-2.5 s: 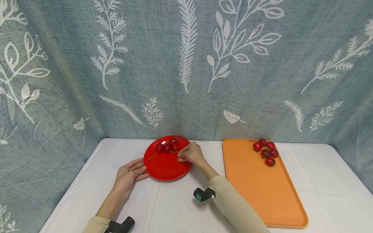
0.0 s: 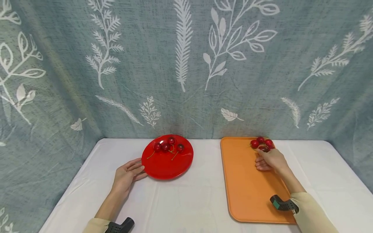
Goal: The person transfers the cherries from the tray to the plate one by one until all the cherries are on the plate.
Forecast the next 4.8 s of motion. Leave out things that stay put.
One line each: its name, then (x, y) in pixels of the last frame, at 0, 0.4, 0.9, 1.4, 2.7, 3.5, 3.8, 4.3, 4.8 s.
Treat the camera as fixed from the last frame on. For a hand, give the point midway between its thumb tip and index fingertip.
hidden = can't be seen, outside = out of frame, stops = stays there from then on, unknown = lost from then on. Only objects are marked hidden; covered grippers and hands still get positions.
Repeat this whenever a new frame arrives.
red cherry: hidden hidden (259, 150) (241, 142) (183, 136) (179, 142) (177, 143) (176, 146) (176, 146)
right hand: (246, 155) (246, 158) (254, 155) (237, 147) (184, 142) (178, 145) (178, 145) (187, 138) (214, 135)

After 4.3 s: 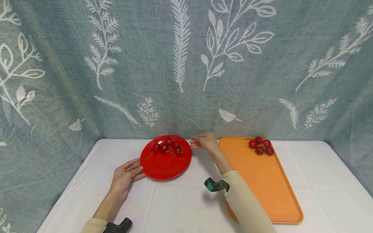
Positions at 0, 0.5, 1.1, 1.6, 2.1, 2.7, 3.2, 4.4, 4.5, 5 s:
red cherry: (252, 144) (252, 144) (252, 144) (252, 144) (236, 139) (219, 132) (195, 138) (173, 141) stops
right hand: (186, 138) (212, 134) (230, 141) (229, 145) (231, 144) (216, 139) (194, 145) (173, 146) stops

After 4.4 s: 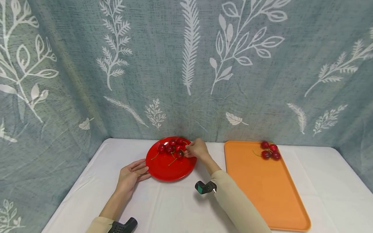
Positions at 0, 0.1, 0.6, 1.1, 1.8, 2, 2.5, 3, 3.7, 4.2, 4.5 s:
right hand: (179, 147) (179, 147) (181, 147) (201, 139) (231, 145) (235, 148) (241, 152) (245, 153) (253, 160) (256, 162) (256, 162)

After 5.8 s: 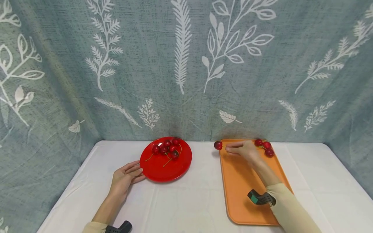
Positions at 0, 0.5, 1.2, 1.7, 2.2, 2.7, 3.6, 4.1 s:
dark red cherry: (218, 145) (196, 142) (184, 146) (180, 147) stops
right hand: (219, 146) (196, 146) (181, 148) (177, 149) (177, 149) (188, 142) (238, 141) (246, 148)

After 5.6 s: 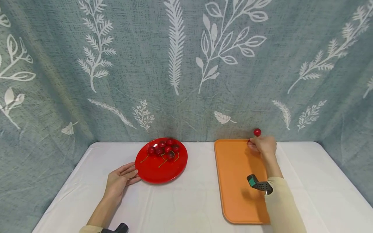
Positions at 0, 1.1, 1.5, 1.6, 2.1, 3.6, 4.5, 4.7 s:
red cherry: (257, 132) (196, 144) (183, 153) (180, 154) (179, 153) stops
right hand: (241, 139) (189, 154) (178, 158) (177, 158) (174, 158) (196, 145) (255, 140) (255, 142)

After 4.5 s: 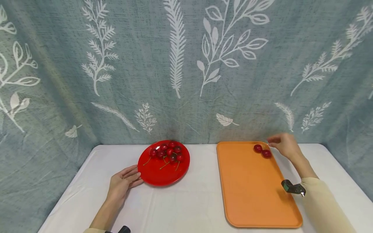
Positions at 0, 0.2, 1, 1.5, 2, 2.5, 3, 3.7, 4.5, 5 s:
dark red cherry: (258, 148) (258, 148) (257, 147) (254, 138) (240, 134) (222, 137) (202, 137) (176, 158) (173, 164) (171, 167)
right hand: (258, 142) (258, 145) (255, 146) (251, 139) (236, 137) (220, 140) (200, 140) (176, 158) (174, 162) (175, 162)

